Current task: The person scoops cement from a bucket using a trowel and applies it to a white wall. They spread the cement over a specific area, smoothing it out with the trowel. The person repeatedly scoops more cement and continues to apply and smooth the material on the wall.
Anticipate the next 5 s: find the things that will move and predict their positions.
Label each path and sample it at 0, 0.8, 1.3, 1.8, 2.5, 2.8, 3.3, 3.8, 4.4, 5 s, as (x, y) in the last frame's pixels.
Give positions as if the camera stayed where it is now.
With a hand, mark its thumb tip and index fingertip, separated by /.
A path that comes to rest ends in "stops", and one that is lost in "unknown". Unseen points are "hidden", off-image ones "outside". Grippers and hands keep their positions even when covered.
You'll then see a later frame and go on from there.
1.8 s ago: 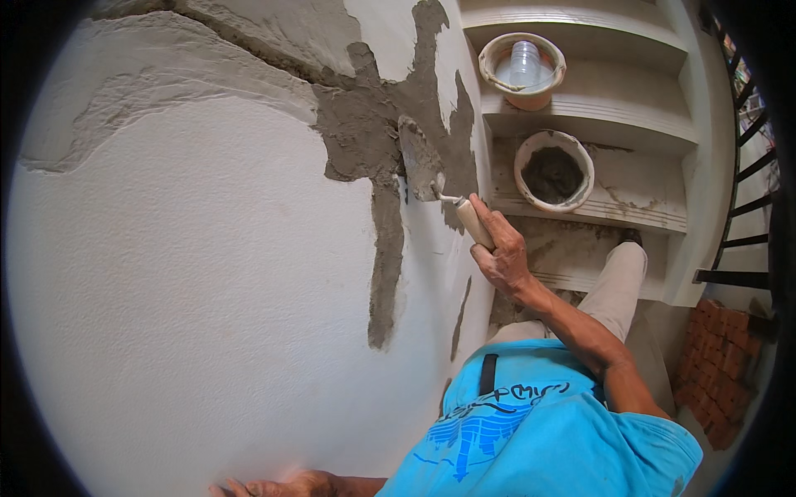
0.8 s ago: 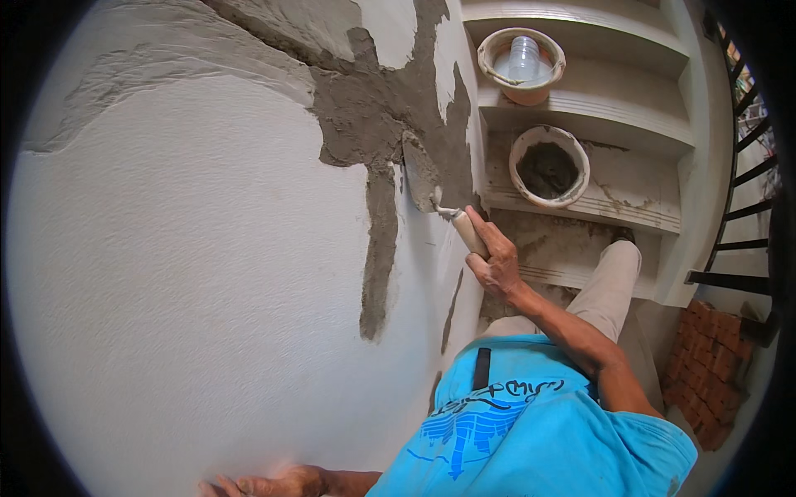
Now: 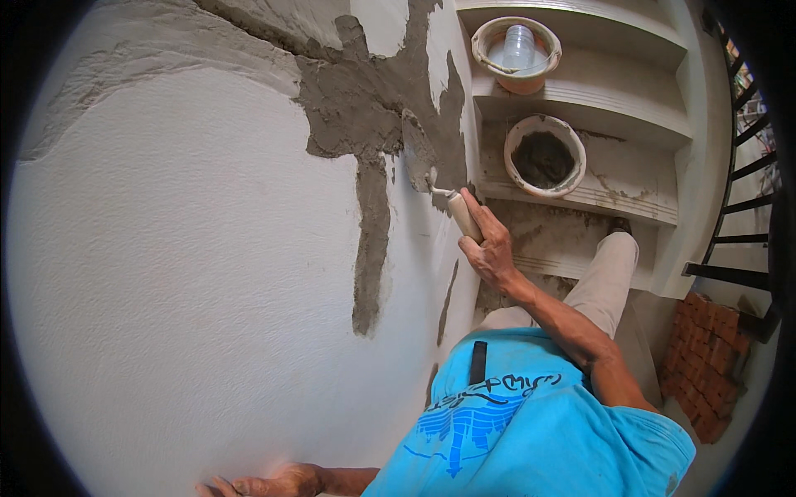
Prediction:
metal trowel with wooden handle: (432, 183) (436, 195) (426, 214) (420, 214) (422, 197) (416, 225) (411, 235) (416, 225) (427, 195) (410, 216)
left hand: (244, 491)/(209, 476) (240, 491)/(206, 478) (237, 488)/(208, 479) (236, 487)/(208, 477) (240, 490)/(208, 478) (235, 487)/(207, 478) outside/(229, 488) (251, 477)/(232, 462) (236, 448)/(219, 437) (231, 447)/(210, 430)
right hand: (468, 240)/(466, 190) (471, 247)/(467, 199) (468, 263)/(460, 214) (466, 262)/(455, 214) (470, 249)/(458, 200) (471, 264)/(454, 221) (470, 271)/(453, 229) (471, 269)/(455, 225) (468, 252)/(460, 204) (462, 265)/(449, 217)

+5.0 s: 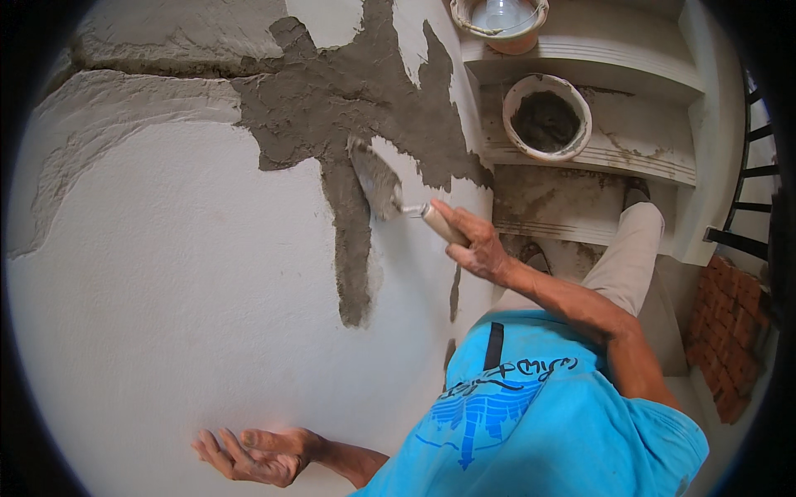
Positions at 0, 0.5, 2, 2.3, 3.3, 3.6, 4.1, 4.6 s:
metal trowel with wooden handle: (398, 201) (395, 215) (404, 230) (395, 206) (555, 134) (548, 133) (555, 125) (552, 122)
left hand: (239, 439)/(220, 426) (239, 439)/(222, 428) (242, 443)/(221, 430) (241, 441)/(221, 429) (234, 427)/(203, 431) (231, 418)/(196, 429) (227, 409)/(189, 426) (228, 404)/(187, 424)
right hand: (458, 245)/(437, 199) (458, 252)/(435, 206) (467, 266)/(442, 222) (456, 248)/(432, 203) (585, 144)/(579, 130) (561, 134)/(569, 133) stops

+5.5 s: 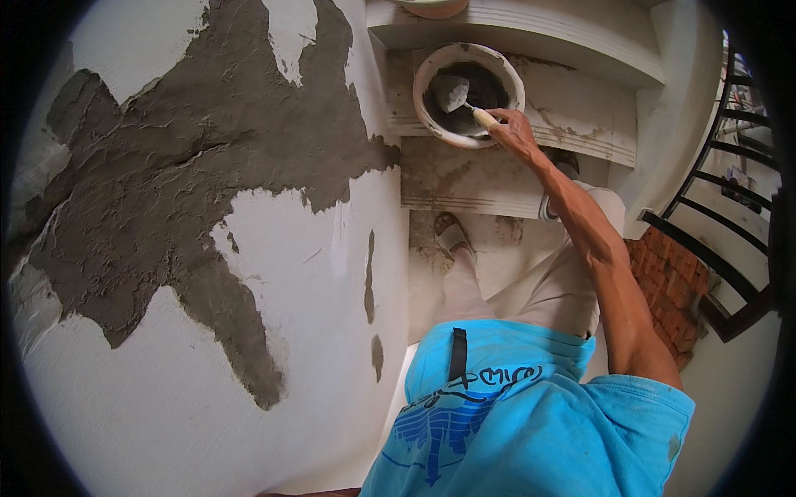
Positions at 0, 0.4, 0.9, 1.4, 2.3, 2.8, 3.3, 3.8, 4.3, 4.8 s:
metal trowel with wooden handle: (464, 102) (476, 131) (348, 168) (311, 194) (282, 202) (303, 202) (278, 199) (295, 181) (282, 184) (307, 207)
right hand: (491, 128)/(484, 114) (518, 168)/(499, 148) (415, 228)/(388, 175) (382, 228)/(362, 187) (355, 247)/(331, 213) (370, 254)/(351, 217) (358, 238)/(327, 217) (364, 224)/(340, 196) (352, 234)/(332, 199) (378, 250)/(357, 217)

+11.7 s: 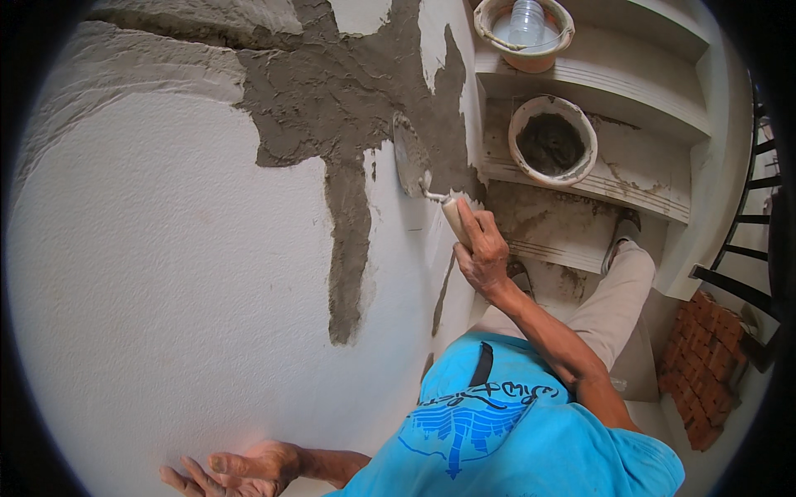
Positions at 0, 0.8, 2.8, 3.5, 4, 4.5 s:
metal trowel with wooden handle: (424, 186) (393, 175) (417, 146) (417, 162) (432, 174) (430, 181)
left hand: (209, 463)/(203, 444) (219, 450)/(197, 442) unknown
right hand: (465, 243)/(461, 199) (442, 234)/(437, 185) (467, 205)/(460, 156) (466, 215)/(460, 171) (474, 228)/(468, 185) (471, 230)/(465, 188)

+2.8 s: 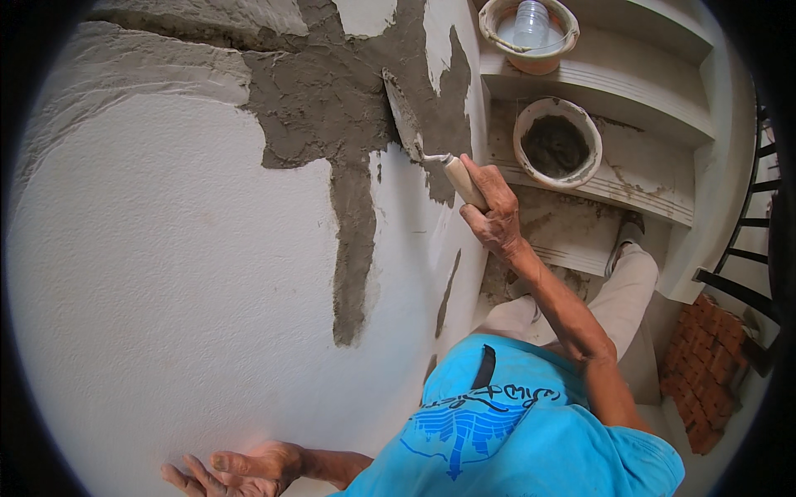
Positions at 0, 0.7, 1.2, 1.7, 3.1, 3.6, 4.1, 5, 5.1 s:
metal trowel with wooden handle: (420, 149) (420, 165) (435, 177) (433, 184) (423, 187) (419, 184) (433, 176) (423, 181) (415, 157)
right hand: (470, 208)/(463, 158) (469, 218)/(463, 174) (477, 231)/(471, 187) (474, 233)/(468, 191) (468, 238)/(461, 196) (465, 237)/(460, 193) (474, 234)/(467, 190) (469, 242)/(464, 191) (457, 228)/(456, 172)

